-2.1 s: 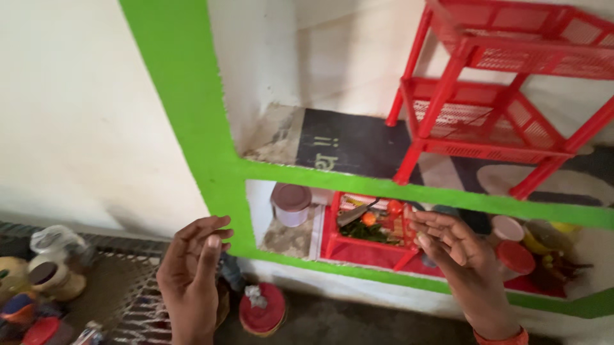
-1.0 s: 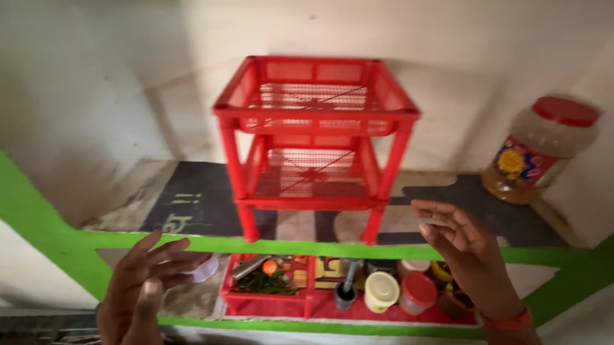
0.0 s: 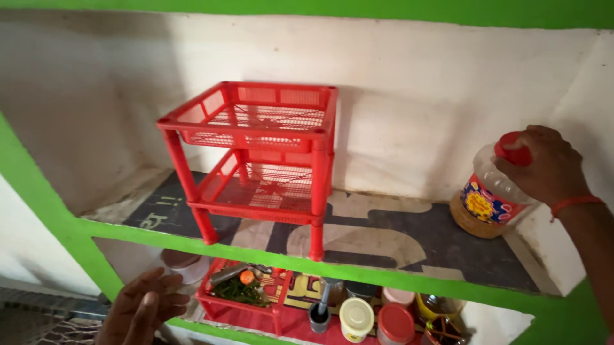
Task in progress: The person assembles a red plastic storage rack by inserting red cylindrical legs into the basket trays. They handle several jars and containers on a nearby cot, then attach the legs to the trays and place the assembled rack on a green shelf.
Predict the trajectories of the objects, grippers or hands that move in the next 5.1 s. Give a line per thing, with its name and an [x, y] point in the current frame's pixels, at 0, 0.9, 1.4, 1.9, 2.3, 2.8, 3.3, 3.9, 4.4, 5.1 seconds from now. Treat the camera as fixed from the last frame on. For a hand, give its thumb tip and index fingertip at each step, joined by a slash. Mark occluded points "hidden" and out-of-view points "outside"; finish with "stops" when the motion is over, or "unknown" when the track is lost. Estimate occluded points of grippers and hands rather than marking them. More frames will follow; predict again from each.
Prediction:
clear plastic jar with red lid and colorful label: [494, 189] [422, 245] outside outside outside outside outside outside outside outside
left hand: [149, 299]/[157, 275] outside/[25, 323] outside outside outside outside outside outside outside outside
right hand: [495, 164]/[514, 147] [433, 230]/[453, 175] [227, 327]/[222, 234] outside outside outside outside outside outside outside

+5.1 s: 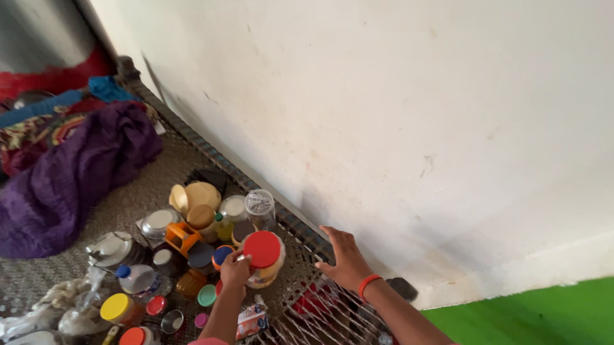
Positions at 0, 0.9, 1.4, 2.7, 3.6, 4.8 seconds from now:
clear plastic jar with red lid and colorful label: [263, 259] [252, 268] [252, 268] [252, 268] [252, 268] hidden
left hand: [250, 256]/[245, 251] [228, 255]/[230, 251] [206, 271]/[211, 262] outside outside unknown
right hand: [318, 266]/[322, 228] [328, 266]/[330, 237] [349, 282]/[351, 255] outside unknown

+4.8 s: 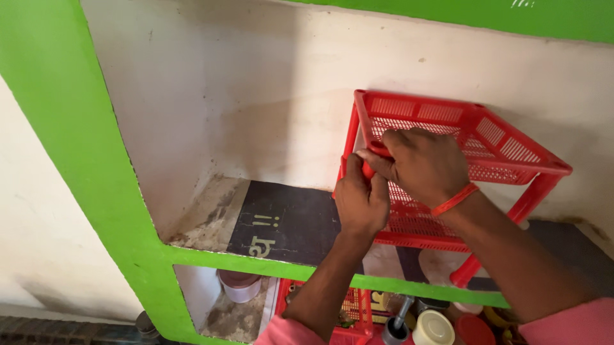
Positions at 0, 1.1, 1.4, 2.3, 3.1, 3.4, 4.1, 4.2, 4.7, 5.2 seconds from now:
red two-tier plastic basket rack: [446, 177] [440, 167] [438, 169] [434, 169] [423, 176] [419, 176] [424, 176] [424, 175] stops
red cylindrical rack leg: [363, 182] [367, 180] [365, 182] [364, 188] [365, 192] [362, 192] [364, 198] [364, 199] [301, 203] [285, 203]
left hand: [377, 172]/[370, 163] [368, 161]/[370, 165] [367, 162]/[369, 166] [368, 171]/[373, 180] [379, 164]/[374, 189] [368, 170]/[368, 188] [372, 171]/[371, 189] [373, 175]/[372, 191] [296, 181]/[295, 191] [259, 196]/[264, 204]
right hand: [360, 157]/[397, 153] [352, 143]/[390, 145] [352, 143]/[391, 148] [359, 139]/[392, 137] [357, 236]/[368, 226] [356, 234]/[370, 234] [358, 237]/[373, 232] [357, 237]/[371, 232] [349, 244]/[374, 237] [347, 241]/[372, 235]

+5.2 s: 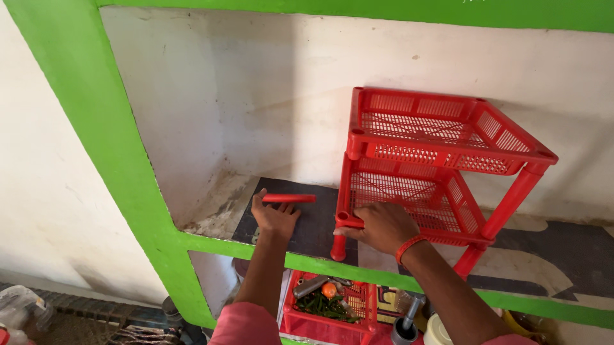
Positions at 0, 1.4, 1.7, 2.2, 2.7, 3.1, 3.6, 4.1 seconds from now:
red two-tier plastic basket rack: [432, 174] [426, 176] [427, 173] [430, 174] [432, 177] [444, 180] [438, 182] [437, 178]
red cylindrical rack leg: [289, 198] [297, 191] [287, 180] [263, 195] [263, 200] stops
red cylindrical rack leg: [509, 204] [509, 204] [509, 204] [509, 204] [509, 204] [509, 204] [521, 210] [528, 213]
left hand: [264, 190]/[272, 199] [284, 196]/[277, 181] [281, 192]/[270, 187] [273, 207]/[254, 191] [305, 193]/[283, 180] [416, 207]/[416, 192] [497, 266]/[468, 247] [508, 267]/[469, 252]
right hand: [336, 233]/[363, 230] [333, 233]/[365, 232] [334, 233]/[364, 231] [335, 236]/[366, 234] [342, 229]/[366, 221] [443, 207]/[451, 205] [499, 193]/[511, 200] [505, 200]/[522, 222]

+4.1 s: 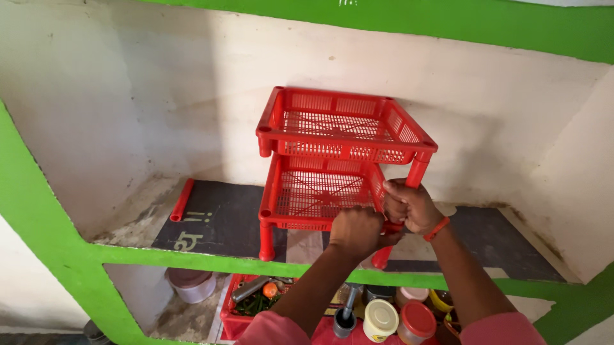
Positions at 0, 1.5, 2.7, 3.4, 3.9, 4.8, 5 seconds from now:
left hand: [399, 240]/[369, 231] [396, 246]/[374, 233] [444, 135]/[406, 135] [443, 140]/[407, 140] [442, 142]/[406, 143] [432, 194]/[411, 179] [425, 191]/[406, 192]
right hand: [389, 180]/[404, 199] [442, 173]/[406, 173] [395, 172]/[396, 178] [399, 165]/[398, 180] [399, 167]/[402, 175] [383, 201]/[379, 186] [372, 212]/[378, 192]

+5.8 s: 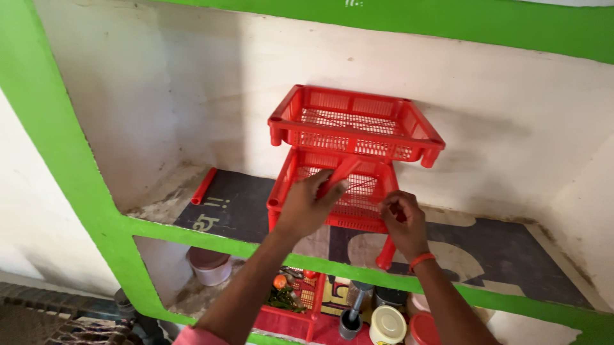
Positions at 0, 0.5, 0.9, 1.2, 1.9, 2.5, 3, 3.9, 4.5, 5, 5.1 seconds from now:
red two-tier plastic basket rack: [347, 161] [350, 161] [350, 160] [349, 163] [352, 161] [351, 165] [380, 159] [379, 173] [367, 159] [362, 162] [358, 164]
red cylindrical rack leg: [336, 178] [243, 184] [233, 187] stops
left hand: [345, 184]/[339, 180] [240, 190]/[240, 178] [234, 204]/[234, 186] [238, 208]/[238, 191] [302, 214]/[275, 206] [341, 210]/[331, 208] [317, 178]/[322, 189] [314, 152]/[313, 163] [293, 171]/[300, 177] [282, 177]/[284, 186] [277, 172]/[279, 174]
right hand: [381, 206]/[385, 204] [383, 203]/[387, 202] [381, 203]/[386, 204] [379, 206]/[385, 208] [383, 207]/[389, 207] [387, 209]/[390, 208] [476, 186]/[466, 185] [414, 213]/[406, 214] [353, 193]/[352, 196] [331, 216]/[332, 239] [323, 211]/[328, 229]

